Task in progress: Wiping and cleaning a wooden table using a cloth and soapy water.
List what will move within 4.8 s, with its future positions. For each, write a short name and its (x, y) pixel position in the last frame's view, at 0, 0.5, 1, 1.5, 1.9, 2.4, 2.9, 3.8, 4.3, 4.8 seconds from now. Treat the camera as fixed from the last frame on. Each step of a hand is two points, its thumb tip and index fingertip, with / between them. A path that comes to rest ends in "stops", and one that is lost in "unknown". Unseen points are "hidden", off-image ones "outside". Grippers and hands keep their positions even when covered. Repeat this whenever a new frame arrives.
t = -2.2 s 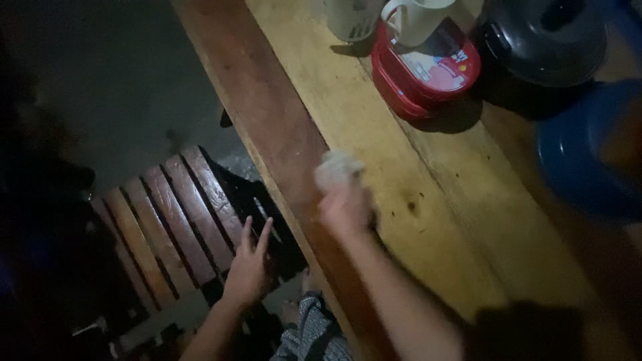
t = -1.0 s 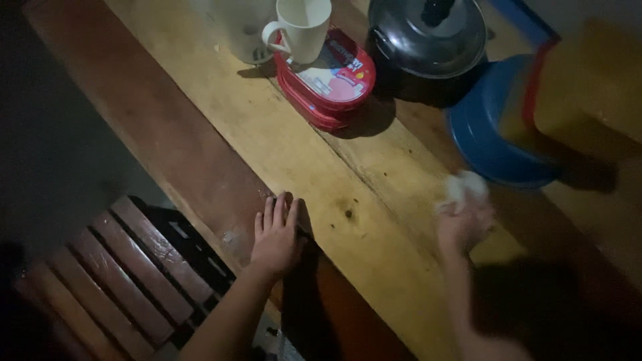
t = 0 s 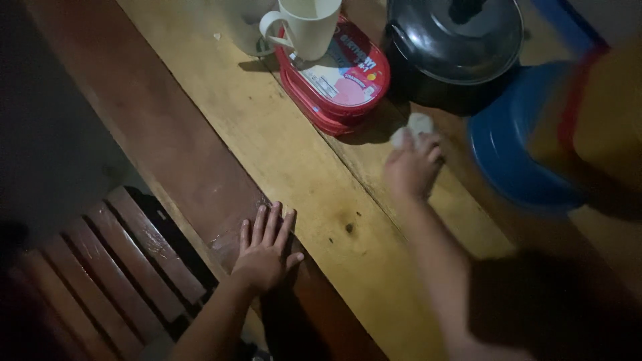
white cleaning cloth: (413, 131) (328, 219) (334, 247) stops
stack of red ice cream tubs: (334, 77) (334, 77) (324, 103) (338, 153) (415, 216) (528, 325) outside outside outside outside
white mug: (309, 24) (309, 24) (300, 40) (315, 98) (435, 166) (612, 303) outside outside outside outside
left hand: (303, 254)/(290, 211) (286, 242)/(276, 199) (248, 253)/(235, 202) (263, 267)/(256, 212) (317, 292)/(324, 239) (412, 344)/(436, 290) (479, 344)/(521, 306) (480, 301)/(518, 263) (431, 282)/(461, 234) (241, 234)/(232, 173)
right hand: (398, 152)/(407, 130) (333, 185)/(347, 179) (351, 143)/(354, 144) (366, 184)/(366, 184) (414, 233)/(411, 230) (496, 314)/(483, 304) (557, 350)/(543, 337) (545, 265)/(536, 259) (513, 231)/(496, 220) (341, 196)/(335, 173)

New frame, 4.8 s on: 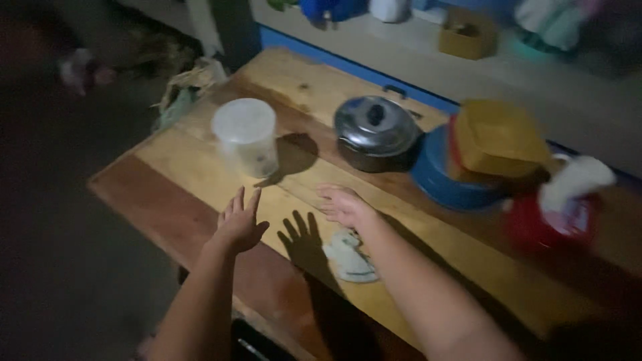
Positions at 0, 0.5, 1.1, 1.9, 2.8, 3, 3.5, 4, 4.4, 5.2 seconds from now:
white cleaning cloth: (350, 257) (350, 257) (350, 257) (350, 257) (350, 257) (350, 257) (350, 257) (350, 257) (350, 257) (359, 222)
clear plastic pitcher with lid: (248, 137) (248, 137) (272, 151) (379, 180) (583, 260) (596, 253) (605, 231) (618, 233) stops
left hand: (267, 223)/(256, 188) (210, 230)/(201, 195) (191, 231)/(183, 196) (290, 232)/(288, 193) (461, 267)/(478, 227) (473, 268)/(496, 226) (474, 274)/(496, 236) (442, 261)/(457, 225) (343, 278)/(345, 246) (321, 269)/(304, 240)
right hand: (321, 193)/(316, 187) (243, 190)/(253, 178) (263, 168)/(270, 170) (398, 189)/(387, 192) (578, 267)/(567, 269) (581, 264)/(581, 265) (598, 246)/(589, 245) (534, 234)/(540, 234) (393, 250)/(390, 235) (370, 244)/(353, 237)

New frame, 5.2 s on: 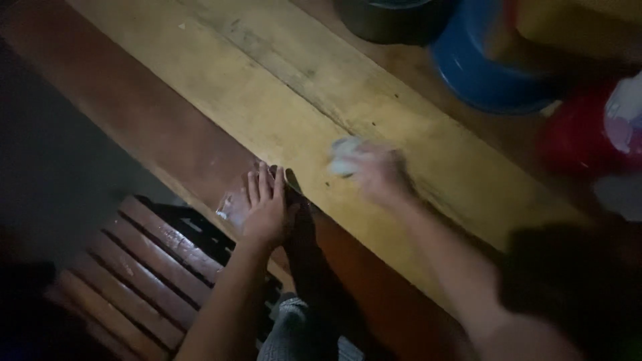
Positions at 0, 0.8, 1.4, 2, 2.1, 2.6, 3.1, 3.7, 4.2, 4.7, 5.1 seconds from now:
white cleaning cloth: (348, 157) (407, 67) (345, 39) (281, 72) (297, 73) (194, 168) (197, 148) (236, 164) (285, 206) (199, 229) (220, 199)
left hand: (298, 203)/(277, 167) (329, 171)/(285, 129) (324, 170)/(286, 125) (321, 168)/(282, 127) (311, 167)/(274, 129) (195, 197)/(169, 190) (170, 226)/(145, 234) (138, 276)/(104, 278) (147, 274)/(109, 255) (154, 280)/(145, 247) (150, 279)/(141, 242)
right hand: (360, 174)/(341, 165) (401, 103)/(405, 85) (350, 88)/(359, 65) (314, 121)/(298, 105) (328, 112)/(317, 99) (243, 211)/(225, 199) (251, 175)/(257, 153) (281, 174)/(283, 154) (320, 209)/(316, 194) (264, 232)/(259, 209) (261, 210)/(268, 189)

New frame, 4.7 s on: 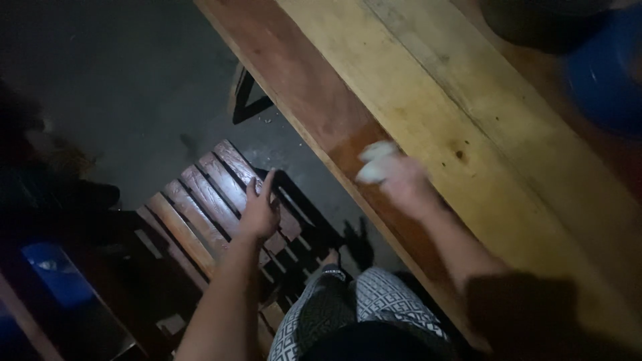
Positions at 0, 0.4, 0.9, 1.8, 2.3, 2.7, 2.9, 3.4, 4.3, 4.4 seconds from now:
white cleaning cloth: (377, 161) (401, 144) (404, 86) (333, 130) (341, 138) (339, 107) (318, 140) (271, 132) (417, 71) (437, 72)
left hand: (275, 204)/(272, 171) (271, 202)/(268, 166) (270, 194)/(262, 161) (277, 192)/(259, 165) (276, 189)/(258, 158) (263, 204)/(244, 178) (262, 203)/(242, 176) (255, 202)/(233, 175) (312, 165)/(303, 126) (322, 157)/(315, 119)
right hand: (386, 184)/(385, 161) (386, 163)/(395, 145) (396, 112)/(403, 85) (338, 156)/(331, 138) (346, 163)/(334, 143) (341, 134)/(331, 118) (325, 160)/(316, 147) (275, 152)/(268, 135) (404, 84)/(404, 82) (428, 90)/(433, 76)

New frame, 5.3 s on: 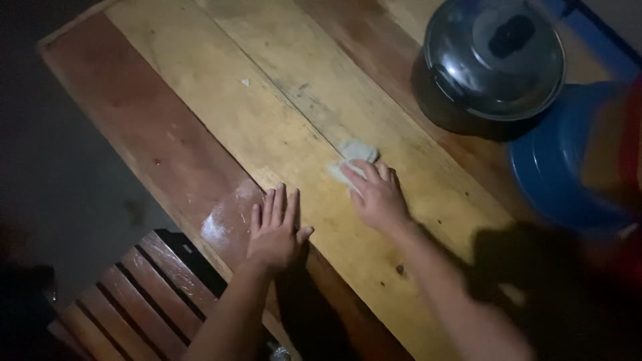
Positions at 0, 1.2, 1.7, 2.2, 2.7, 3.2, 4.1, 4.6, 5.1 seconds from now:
white cleaning cloth: (354, 161) (249, 227) (269, 183) (264, 159) (199, 174) (155, 210) (374, 253) (401, 293) (362, 344)
left hand: (309, 229)/(293, 191) (216, 288)/(189, 260) (155, 312)/(125, 285) (123, 323)/(97, 297) (117, 319)/(90, 291) (116, 318)/(91, 289) (130, 333)/(110, 298) (178, 342)/(167, 304) (253, 360)/(256, 318)
right hand: (363, 184)/(358, 164) (255, 259)/(244, 241) (252, 200)/(264, 180) (256, 167)/(276, 159) (213, 194)/(208, 171) (179, 225)/(166, 209) (359, 260)/(372, 245) (383, 311)/(384, 293) outside/(369, 347)

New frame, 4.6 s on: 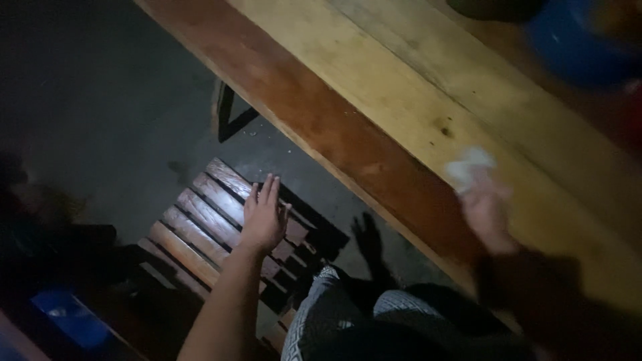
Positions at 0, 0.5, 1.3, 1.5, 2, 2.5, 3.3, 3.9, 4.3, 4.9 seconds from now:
white cleaning cloth: (469, 168) (441, 203) outside (606, 206) outside (585, 148) (587, 162) (375, 198) (390, 163) (502, 122)
left hand: (288, 207)/(277, 177) (347, 224)/(349, 188) (416, 234)/(401, 198) (420, 235)/(403, 198) (425, 229)/(406, 192) (431, 229)/(412, 192) (415, 240)/(402, 205) (355, 238)/(340, 210) (358, 213)/(349, 185) (378, 166)/(378, 138)
right hand: (453, 187)/(453, 172) (457, 222)/(448, 204) (585, 213)/(598, 196) (524, 227)/(530, 204) outside (584, 178)/(580, 155) (562, 183)/(569, 166) (387, 207)/(382, 194) (394, 186)/(391, 165) (488, 140)/(524, 128)

